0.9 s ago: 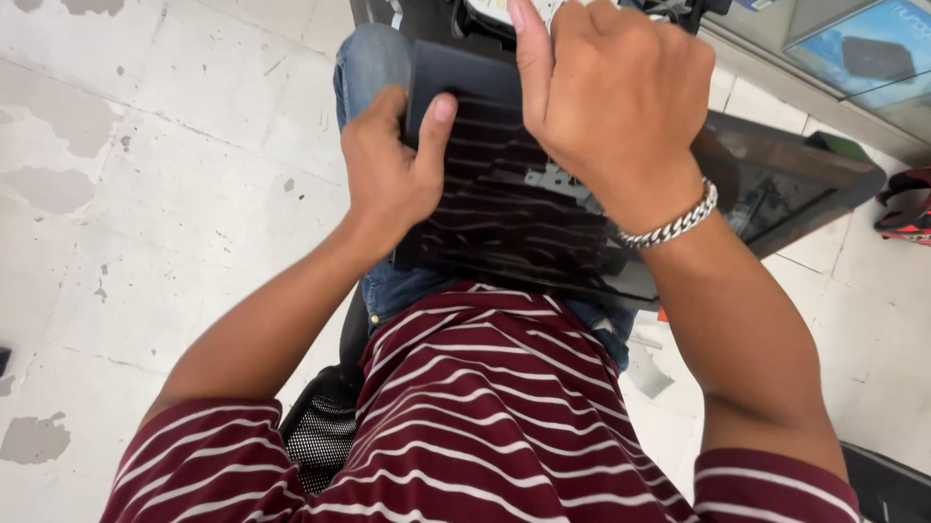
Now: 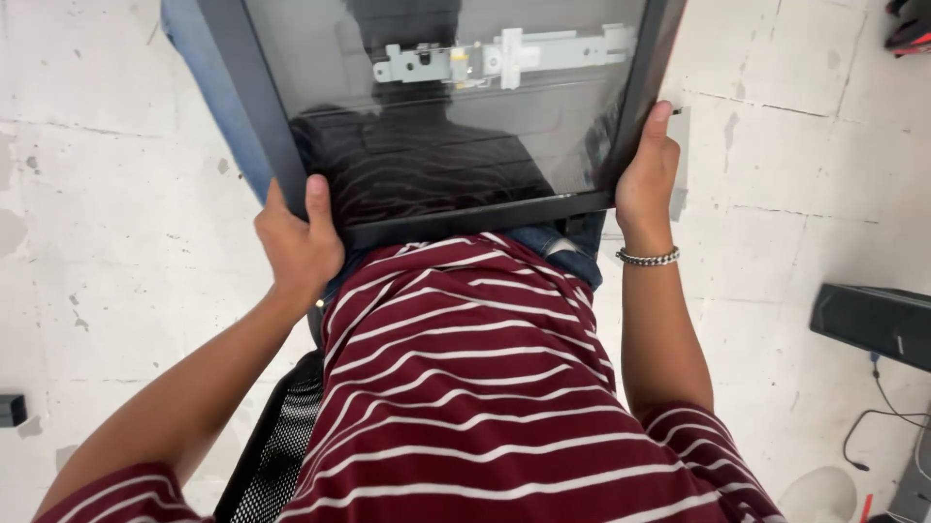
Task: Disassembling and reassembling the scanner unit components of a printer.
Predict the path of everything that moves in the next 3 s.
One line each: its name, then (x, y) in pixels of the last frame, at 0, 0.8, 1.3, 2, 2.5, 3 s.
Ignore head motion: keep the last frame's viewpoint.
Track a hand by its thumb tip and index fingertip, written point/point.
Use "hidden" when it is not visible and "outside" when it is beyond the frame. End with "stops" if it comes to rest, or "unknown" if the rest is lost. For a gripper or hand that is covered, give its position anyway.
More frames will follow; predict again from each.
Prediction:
black scanner unit with glass top: (444, 80) (446, 96) (585, 44) outside outside outside
left hand: (315, 173)/(310, 189) (307, 170)/(315, 197) (402, 84)/(367, 73) outside outside outside
right hand: (669, 111)/(622, 151) (582, 217)/(603, 188) (746, 117)/(723, 96) outside outside outside

